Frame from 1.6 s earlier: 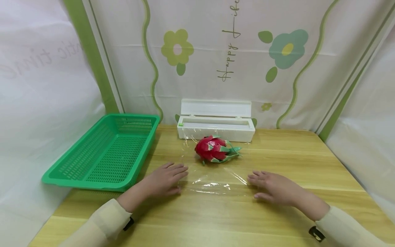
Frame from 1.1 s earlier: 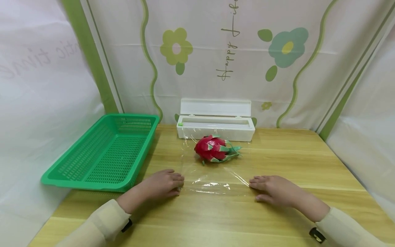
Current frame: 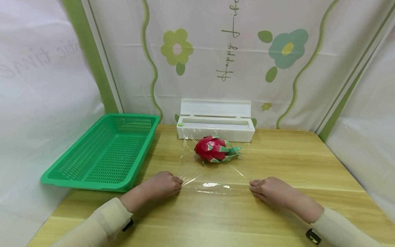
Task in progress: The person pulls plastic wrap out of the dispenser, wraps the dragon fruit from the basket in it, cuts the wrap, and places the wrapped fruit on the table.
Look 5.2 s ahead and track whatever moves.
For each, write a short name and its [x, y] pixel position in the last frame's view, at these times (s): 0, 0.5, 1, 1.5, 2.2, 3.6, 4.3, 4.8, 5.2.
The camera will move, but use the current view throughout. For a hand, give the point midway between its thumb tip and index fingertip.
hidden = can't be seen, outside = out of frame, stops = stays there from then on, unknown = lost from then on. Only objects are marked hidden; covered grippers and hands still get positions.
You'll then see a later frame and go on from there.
clear plastic wrap sheet: [215, 169] [216, 168] [216, 166] [216, 162] [216, 154] [216, 148] stops
left hand: [177, 191] [175, 189] [176, 184] [177, 177] [180, 162] [182, 144] [185, 139] [204, 159] [202, 158]
right hand: [253, 192] [252, 190] [254, 187] [252, 181] [254, 165] [251, 150] [249, 148] stops

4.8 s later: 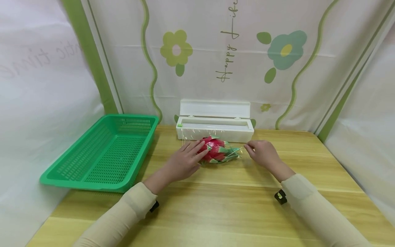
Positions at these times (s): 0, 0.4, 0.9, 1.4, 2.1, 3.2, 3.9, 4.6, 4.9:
right hand: [247, 148] [246, 148] [247, 148] [249, 145] [227, 155] [224, 151] stops

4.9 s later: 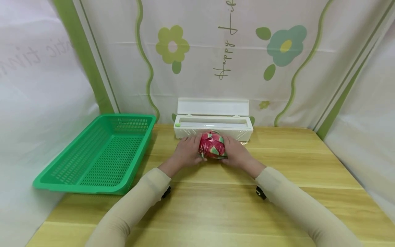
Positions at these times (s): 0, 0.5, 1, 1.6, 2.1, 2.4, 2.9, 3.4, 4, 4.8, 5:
red dragon fruit: [212, 145] [212, 146] [212, 148] [212, 148] [212, 150] stops
left hand: [204, 148] [204, 149] [204, 151] [204, 151] [205, 154] [205, 155] [203, 159] [202, 157] stops
right hand: [221, 150] [222, 150] [222, 152] [223, 155] [224, 159] [224, 161] [223, 164] [222, 164] [223, 153] [216, 156] [217, 155]

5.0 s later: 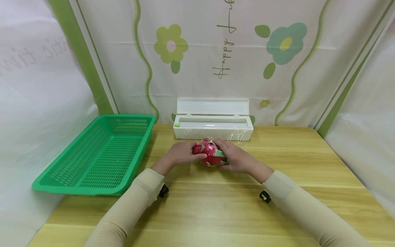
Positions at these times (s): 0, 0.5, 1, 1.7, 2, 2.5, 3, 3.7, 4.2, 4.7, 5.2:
red dragon fruit: [210, 152] [210, 152] [210, 151] [211, 150] [211, 150] [212, 150] [215, 149] [215, 146] stops
clear plastic wrap sheet: [212, 148] [210, 148] [210, 147] [211, 147] [211, 146] [212, 146] [215, 145] stops
left hand: [201, 154] [209, 153] [208, 153] [208, 151] [208, 151] [209, 151] [211, 148] [211, 143] [211, 141] [212, 141] [208, 140]
right hand: [217, 154] [216, 153] [216, 154] [217, 152] [217, 152] [218, 151] [219, 150] [221, 146] [222, 144] stops

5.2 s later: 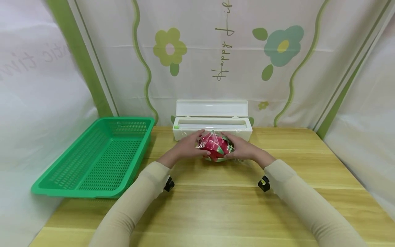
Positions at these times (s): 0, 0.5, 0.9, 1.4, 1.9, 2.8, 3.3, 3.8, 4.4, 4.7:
left hand: [208, 141] [194, 131] [182, 128] [176, 127] stops
right hand: [223, 145] [222, 139] [214, 127] [196, 122] [187, 122] [176, 126] [175, 128] [176, 131] [178, 129] [180, 129]

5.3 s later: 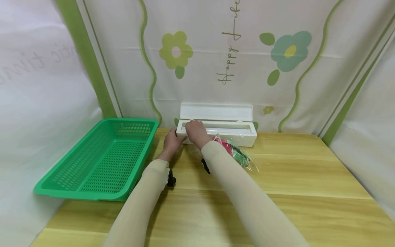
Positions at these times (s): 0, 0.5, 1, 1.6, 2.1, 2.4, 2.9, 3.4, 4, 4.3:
right hand: [189, 131] [193, 132] [196, 131] [197, 131] [204, 132] [211, 131] [214, 130] stops

